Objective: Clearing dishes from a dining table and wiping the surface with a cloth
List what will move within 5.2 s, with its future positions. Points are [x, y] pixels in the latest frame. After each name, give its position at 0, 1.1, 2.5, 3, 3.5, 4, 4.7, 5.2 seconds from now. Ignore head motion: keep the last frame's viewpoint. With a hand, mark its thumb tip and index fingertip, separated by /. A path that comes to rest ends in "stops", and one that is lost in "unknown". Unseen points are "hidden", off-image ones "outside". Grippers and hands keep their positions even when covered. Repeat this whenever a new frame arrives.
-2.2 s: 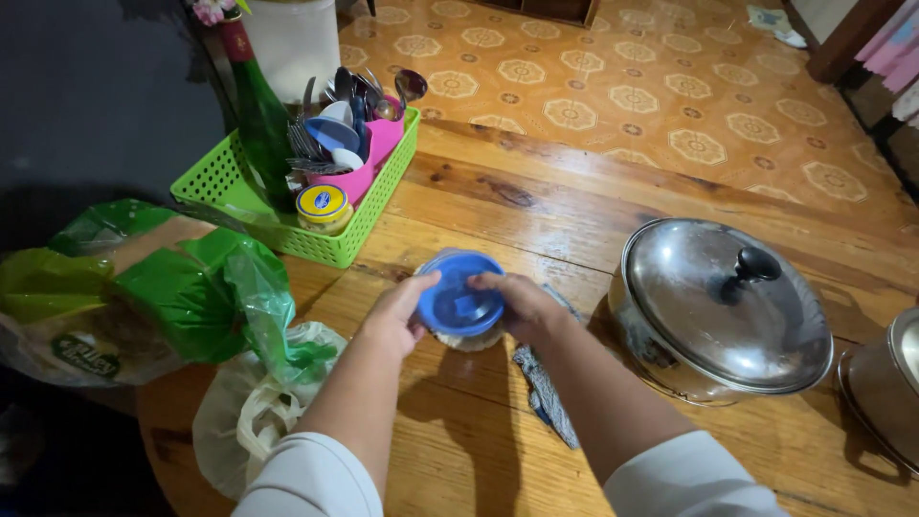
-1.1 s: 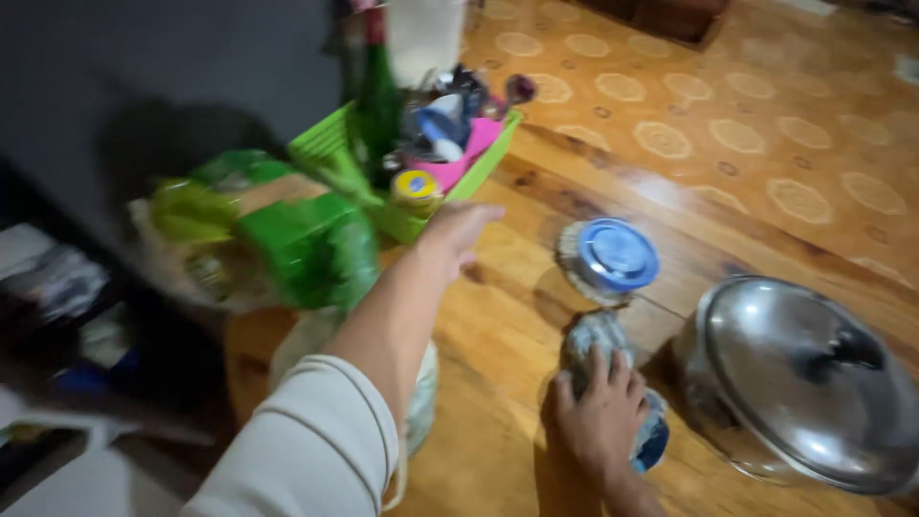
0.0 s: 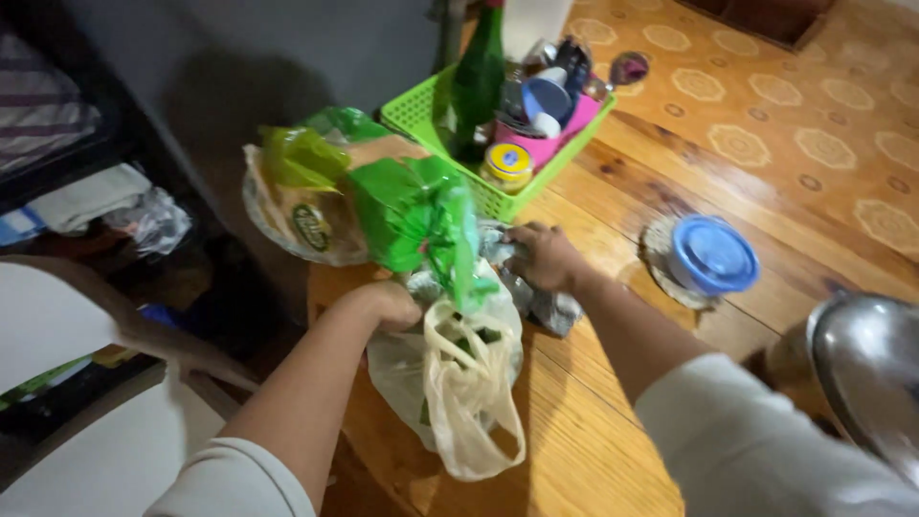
blue and white cloth: [531, 280] [478, 304] [374, 204] [473, 261] [529, 299] [468, 299] [369, 311] [367, 328]
white plastic bag of green produce: [448, 366] [625, 431] stops
glass plate with green bread bags: [352, 194] [352, 194] [389, 86] [364, 85] [377, 167] [354, 190] [382, 222] [388, 231]
left hand: [418, 319]/[406, 321] [314, 255]/[318, 259] [266, 118]/[294, 116] [260, 132]/[295, 110] [298, 219]/[292, 217] [296, 243]/[283, 259] [320, 278]/[335, 243] [319, 273]/[338, 254]
right hand: [509, 266]/[506, 238] [472, 279]/[485, 237] [344, 199]/[352, 203] [459, 260]/[486, 255] [469, 273]/[481, 236] [444, 292]/[455, 276] [397, 330]/[390, 318] [402, 344]/[398, 320]

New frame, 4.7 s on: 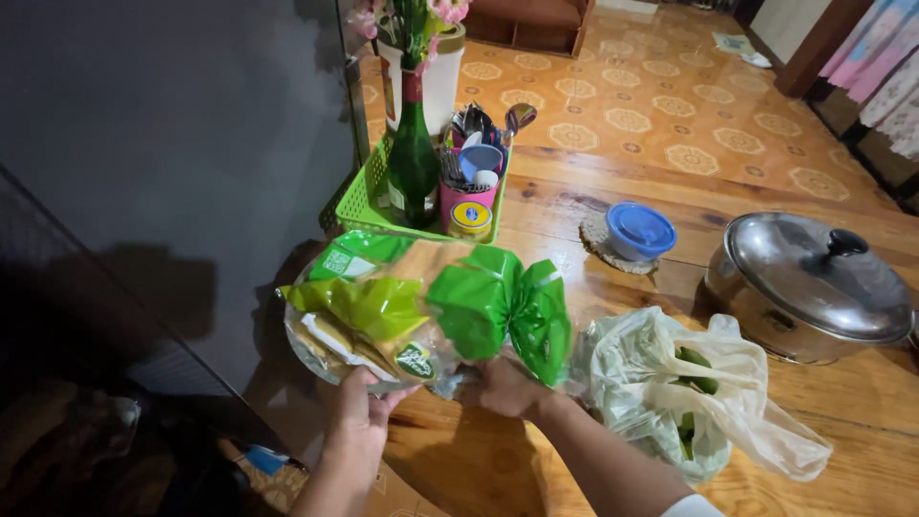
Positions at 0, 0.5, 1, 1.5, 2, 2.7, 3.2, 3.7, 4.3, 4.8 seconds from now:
blue-lidded container with woven coaster: [638, 233] [638, 233] [638, 233] [638, 233] [638, 233] [638, 233] [638, 233] [633, 236] [573, 263] [565, 262]
blue and white cloth: [467, 379] [464, 393] [485, 397] [574, 495] [842, 511] [855, 515] stops
white plastic bag of green produce: [675, 391] [675, 391] [675, 391] [675, 391] [647, 383] [523, 385] [532, 387] stops
left hand: [376, 379]/[367, 342] [361, 378]/[364, 353] [373, 367]/[361, 356] [524, 391]/[502, 383] [736, 431]/[715, 359] [597, 395]/[592, 395] [658, 291]/[638, 286] [619, 234]/[557, 232] [568, 276]/[537, 281] [562, 276]/[507, 264]
right hand: [460, 392]/[448, 385] [467, 402]/[451, 384] [481, 431]/[472, 406] outside/[561, 509] outside/[815, 482] [574, 410]/[545, 397] [679, 245]/[669, 255] [669, 211]/[660, 234] [584, 209]/[558, 246] [581, 214]/[565, 238]

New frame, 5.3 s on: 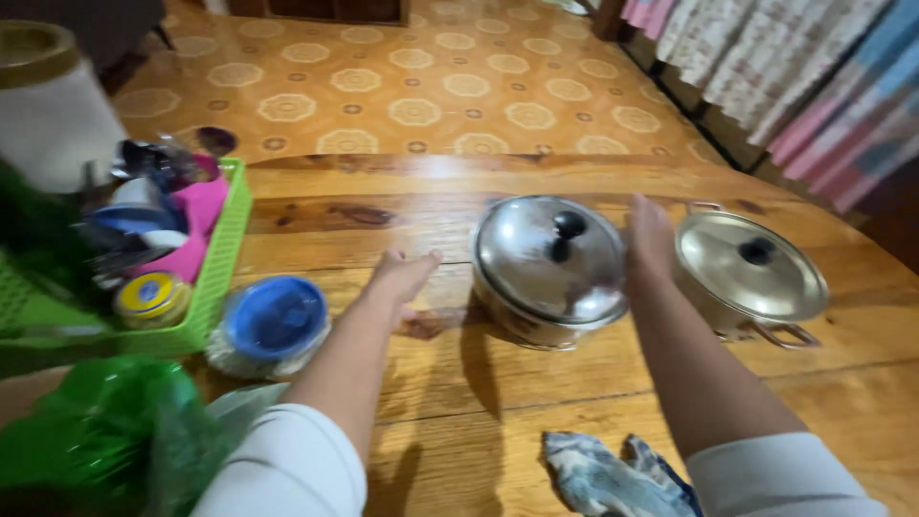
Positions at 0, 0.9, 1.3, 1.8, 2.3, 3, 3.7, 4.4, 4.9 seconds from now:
large steel pot with lid: [553, 269] [547, 274] [459, 257] [355, 226] [315, 220] [305, 210] stops
gold two-handled pot with lid: [747, 273] [747, 273] [747, 273] [747, 273] [747, 273] [747, 273] [729, 275] [630, 265] [466, 280]
left hand: [452, 253]/[412, 254] [488, 202]/[503, 246] [395, 199]/[415, 227] [283, 185]/[302, 201] [220, 178]/[253, 223] [544, 223]/[505, 218] [723, 234]/[660, 265] [652, 234]/[599, 254] [455, 270]/[427, 291]
right hand: [635, 192]/[631, 205] [635, 239]/[600, 251] [534, 213]/[510, 227] [413, 159]/[407, 190] [389, 147]/[379, 196] [765, 209]/[721, 228] [858, 265]/[806, 293] [710, 240]/[671, 266] [543, 245]/[531, 278]

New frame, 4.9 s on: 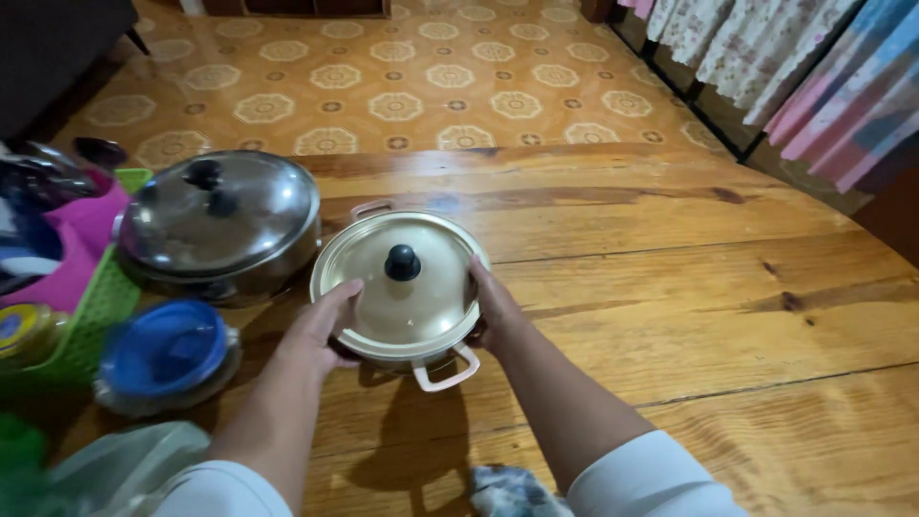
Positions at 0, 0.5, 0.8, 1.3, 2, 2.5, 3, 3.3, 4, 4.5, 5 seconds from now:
blue and white cloth: [514, 494] [514, 494] [514, 494] [532, 487] [773, 453] [481, 460] [529, 475] [765, 392] [614, 359] [559, 361] [749, 276]
gold two-handled pot with lid: [401, 287] [356, 300] [352, 294] stops
left hand: [367, 280]/[349, 302] [315, 295]/[266, 300] [365, 291]/[351, 265] [484, 434]/[487, 421] outside [436, 492]/[435, 480] [610, 436]/[606, 442] [716, 406]/[713, 400] [632, 383]/[628, 376] [559, 323]/[557, 319] [516, 310]/[510, 304]
right hand: [471, 247]/[471, 282] [443, 264]/[446, 283] [528, 346]/[534, 339] outside [762, 483]/[784, 460] outside/[500, 491] outside/[544, 516] [838, 439]/[821, 425] [689, 403]/[678, 386] [629, 382]/[636, 354] [767, 296]/[772, 289]

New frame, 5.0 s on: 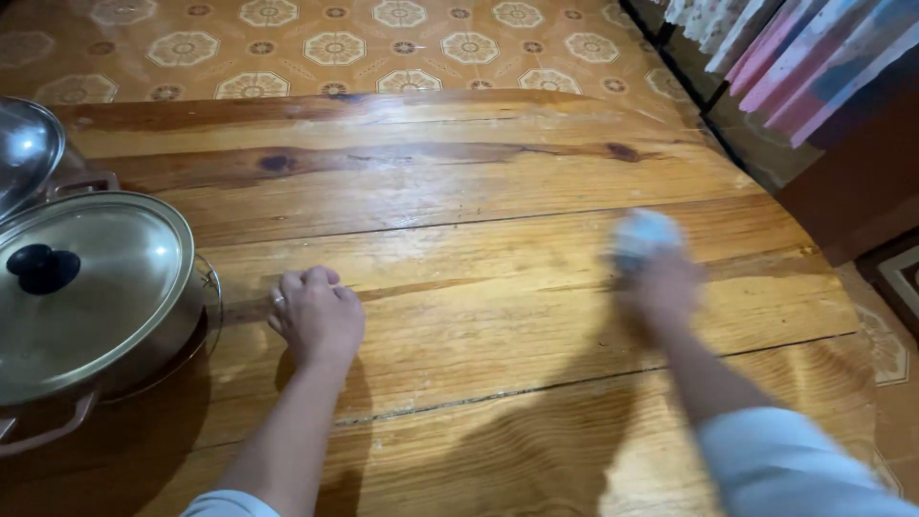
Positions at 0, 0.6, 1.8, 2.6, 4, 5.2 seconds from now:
blue and white cloth: [646, 244] [414, 253] [554, 194] [276, 154] [754, 219] [757, 451]
left hand: [339, 293]/[333, 286] [383, 258]/[380, 252] [566, 191]/[566, 171] [310, 153]/[300, 158] [779, 241]/[779, 220] outside/[790, 488]
right hand: [644, 270]/[654, 262] [409, 301]/[413, 251] [578, 147]/[573, 138] [556, 141]/[551, 138] [811, 211]/[794, 213] [799, 460]/[755, 419]

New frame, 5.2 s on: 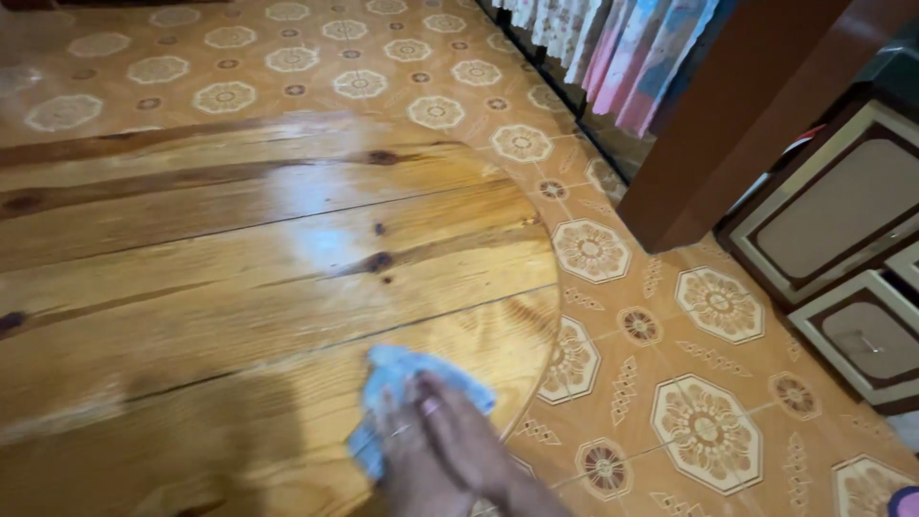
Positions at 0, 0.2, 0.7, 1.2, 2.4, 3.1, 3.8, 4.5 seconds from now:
blue and white cloth: [414, 402] [499, 302] [403, 272] [285, 232] [471, 355] outside outside outside
left hand: [466, 476]/[438, 430] [547, 344]/[526, 288] [414, 303]/[388, 291] [326, 232]/[290, 225] unknown
right hand: [427, 403]/[422, 375] [511, 301]/[509, 284] [405, 253]/[383, 256] [403, 223]/[389, 217] [482, 371]/[478, 358] outside outside outside

